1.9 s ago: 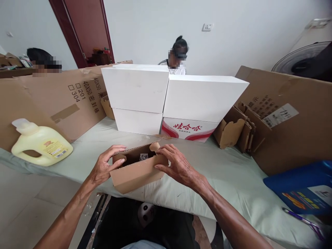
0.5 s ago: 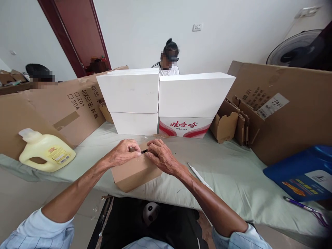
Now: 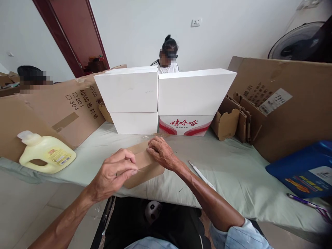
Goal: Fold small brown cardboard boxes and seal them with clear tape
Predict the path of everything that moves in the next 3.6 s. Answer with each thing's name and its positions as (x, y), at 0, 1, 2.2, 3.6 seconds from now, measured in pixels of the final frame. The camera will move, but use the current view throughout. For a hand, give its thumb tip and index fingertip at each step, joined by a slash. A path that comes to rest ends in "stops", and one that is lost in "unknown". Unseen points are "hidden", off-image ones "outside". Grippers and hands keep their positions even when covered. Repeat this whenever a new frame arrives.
piece of clear tape: (138, 168) (146, 149) (152, 151) hidden
left hand: (136, 166)/(139, 171) (147, 147)/(143, 137) (147, 149)/(150, 156) (118, 161)/(122, 158)
right hand: (148, 148)/(150, 152) (149, 152)/(147, 154) (156, 151)/(157, 138) (176, 126)/(173, 129)

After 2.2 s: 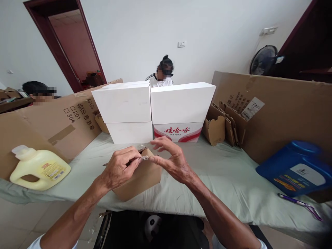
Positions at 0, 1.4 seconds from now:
left hand: (140, 156)/(143, 163) (113, 170)/(117, 167)
right hand: (147, 157)/(148, 145) (168, 133)/(166, 137)

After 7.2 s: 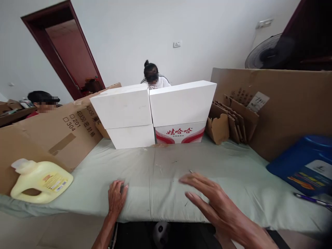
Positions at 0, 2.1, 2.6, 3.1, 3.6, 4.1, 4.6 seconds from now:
small brown cardboard box: (102, 129) hidden hidden (91, 145) (113, 174) (135, 173) (137, 174)

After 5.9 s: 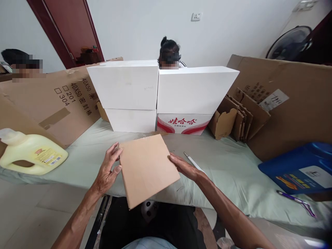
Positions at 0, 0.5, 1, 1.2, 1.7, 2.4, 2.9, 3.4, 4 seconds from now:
small brown cardboard box: (148, 169) (148, 169) (146, 160) (146, 157) (148, 159) stops
white utility knife: (193, 163) (193, 163) (193, 163) (193, 163) (193, 163) (187, 144) (154, 151) (145, 151) (142, 150)
left hand: (120, 163)/(121, 147) (121, 156)/(126, 157) (117, 156)/(120, 152) (123, 163)/(119, 153) (125, 163)/(122, 148) (127, 171)/(122, 157) (127, 171)/(125, 156) stops
right hand: (169, 157)/(160, 153) (171, 157)/(161, 165) (167, 155)/(159, 161) (166, 155)/(160, 161) (173, 162)/(170, 163) (192, 150)/(191, 155) (163, 147)/(173, 156) (154, 146)/(163, 153) (152, 146)/(163, 153)

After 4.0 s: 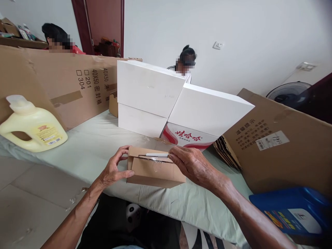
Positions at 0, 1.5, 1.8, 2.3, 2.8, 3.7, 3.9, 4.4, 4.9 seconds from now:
small brown cardboard box: (155, 167) (154, 169) (155, 170) (157, 173) (156, 176) (157, 176) (158, 177) stops
white utility knife: (157, 155) hidden (202, 179) (203, 184) (206, 191) stops
piece of clear tape: (156, 162) (156, 162) (156, 162) (156, 162) (156, 165) (150, 145) (152, 148) (166, 160) (167, 160)
left hand: (133, 171)/(132, 155) (131, 170)/(131, 154) (132, 170)/(132, 153) (134, 166)/(135, 152) (152, 163)/(153, 161) (142, 140)/(141, 143) (147, 146)/(146, 148) (157, 160)/(154, 162) (159, 159)/(153, 161)

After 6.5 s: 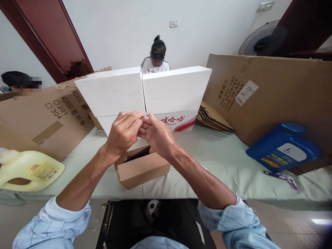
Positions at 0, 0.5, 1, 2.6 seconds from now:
small brown cardboard box: (143, 167) (143, 167) (143, 167) (144, 160)
left hand: (140, 123)/(147, 125) (150, 126)/(155, 111) (112, 135)/(118, 138) (130, 172)/(114, 157)
right hand: (146, 109)/(137, 122) (156, 95)/(125, 104) (156, 132)/(154, 130) (172, 154)/(172, 141)

